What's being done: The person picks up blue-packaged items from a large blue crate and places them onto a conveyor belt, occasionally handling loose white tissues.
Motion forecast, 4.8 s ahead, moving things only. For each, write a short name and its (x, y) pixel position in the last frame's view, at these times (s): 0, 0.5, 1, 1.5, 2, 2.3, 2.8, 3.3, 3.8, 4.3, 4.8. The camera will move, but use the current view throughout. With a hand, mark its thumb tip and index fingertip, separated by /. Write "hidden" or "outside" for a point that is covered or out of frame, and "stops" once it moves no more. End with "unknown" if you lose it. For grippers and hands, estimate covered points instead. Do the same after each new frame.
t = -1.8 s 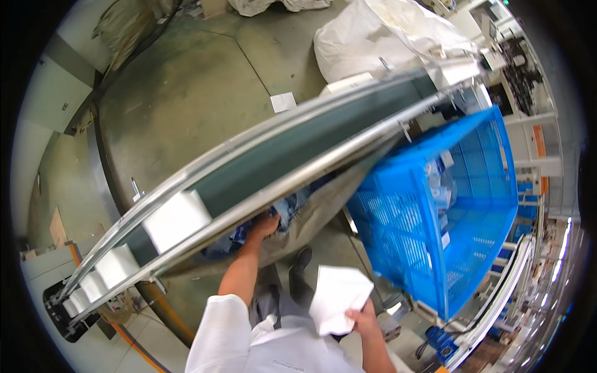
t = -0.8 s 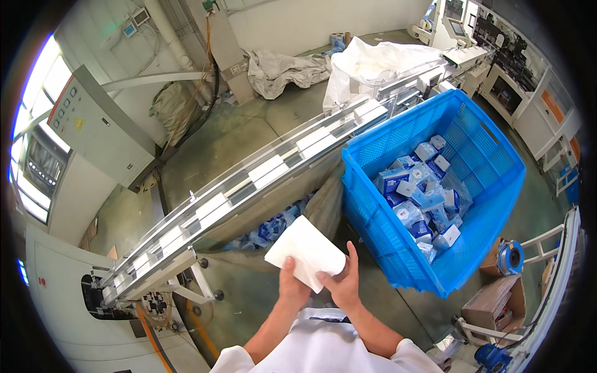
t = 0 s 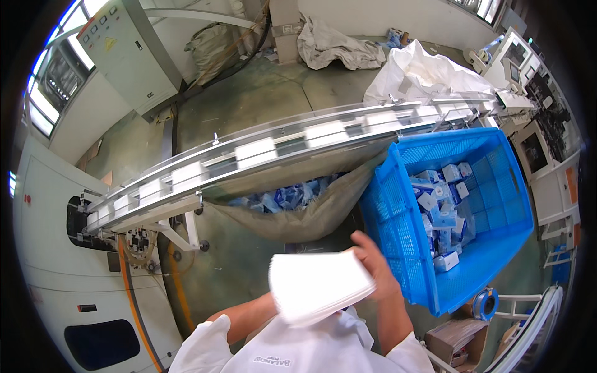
white tissue stack: (320, 286) (305, 256) (281, 186) (253, 186) (234, 150) (227, 164) hidden hidden hidden hidden hidden
blue plastic tissue pack wrapper: hidden hidden hidden hidden hidden hidden (409, 230) (457, 202) (375, 162) (294, 156) (320, 210)
left hand: (319, 263)/(339, 266) (285, 201)/(301, 206) (260, 191)/(266, 170) (235, 186)/(249, 165) (215, 150)/(223, 151) (212, 163)/(216, 169) (285, 155)/(282, 154) (428, 182)/(426, 172) (371, 139)/(369, 138) (281, 168)/(270, 159) (311, 225)/(301, 196)
right hand: (344, 288)/(352, 231) (321, 239)/(342, 198) (289, 198)/(318, 166) (327, 161)/(325, 154) (270, 130)/(264, 137) (346, 161)/(339, 157) (413, 231)/(420, 231) (467, 219)/(471, 216) (400, 154)/(389, 150) (304, 170)/(320, 160) (349, 209)/(347, 210)

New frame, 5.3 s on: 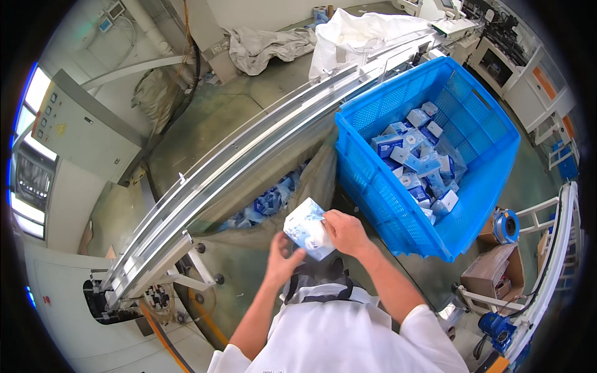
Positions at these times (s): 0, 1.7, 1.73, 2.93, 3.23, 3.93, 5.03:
blue plastic tissue pack wrapper: (311, 228) (276, 204) (281, 206) (264, 201) (284, 214) hidden hidden
white tissue stack: hidden (289, 210) (289, 210) (308, 220) (298, 227) (310, 191) (290, 204)
left hand: (303, 251)/(281, 233) (271, 214)/(264, 198) (274, 218)/(271, 203) (267, 212)/(262, 199) (275, 218)/(271, 215) (276, 205)/(292, 194) (292, 231)/(299, 212)
right hand: (326, 224)/(327, 222) (294, 207)/(297, 210) (302, 208)/(305, 209) (306, 212)/(327, 196) (295, 219)/(325, 194) (303, 220)/(303, 195) (296, 235)/(333, 202)

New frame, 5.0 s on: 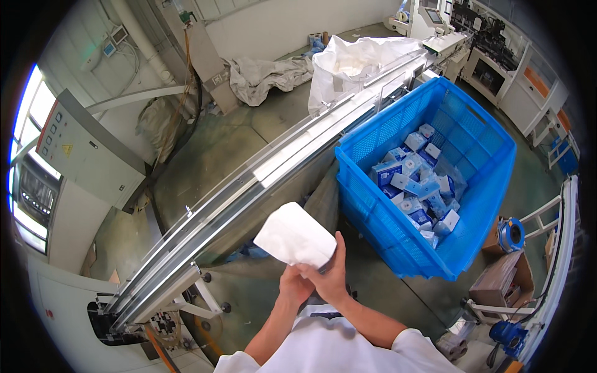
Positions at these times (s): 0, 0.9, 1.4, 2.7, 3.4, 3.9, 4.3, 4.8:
white tissue stack: (296, 237) (271, 257) (270, 243) (305, 147) hidden hidden hidden hidden
blue plastic tissue pack wrapper: hidden hidden hidden (408, 201) (421, 198) (315, 224) (336, 238) (357, 276)
left hand: (298, 264)/(305, 245) (228, 210)/(256, 211) (233, 234)/(236, 209) (261, 166)/(259, 168) (294, 191)/(297, 189) (295, 220)/(319, 221) (327, 249)/(330, 231) (339, 279)/(336, 254)
right hand: (303, 268)/(336, 234) (256, 258)/(268, 210) (281, 204)/(290, 179) (398, 216)/(399, 211) (421, 205)/(430, 188) (346, 210)/(345, 184) (358, 249)/(366, 226) (367, 275)/(369, 276)

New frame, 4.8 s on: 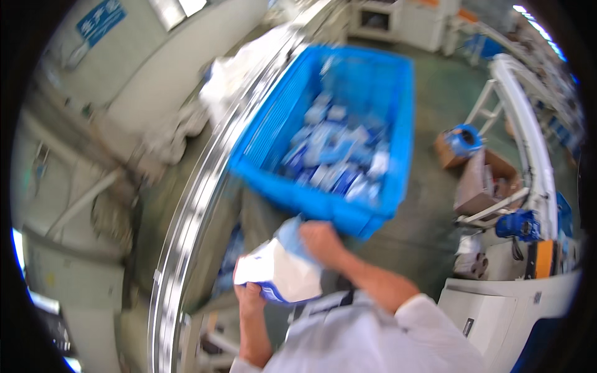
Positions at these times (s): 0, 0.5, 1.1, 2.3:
blue plastic tissue pack wrapper: (280, 266) (289, 311) (217, 296) (245, 253)
white tissue stack: (287, 270) (294, 313) (263, 294) (269, 251)
left hand: (253, 276)/(250, 256) (269, 336)/(270, 307) (247, 312)/(246, 290) (255, 256)/(253, 258)
right hand: (293, 260)/(297, 259) (295, 265)/(294, 276) (258, 268)/(252, 266) (276, 251)/(287, 225)

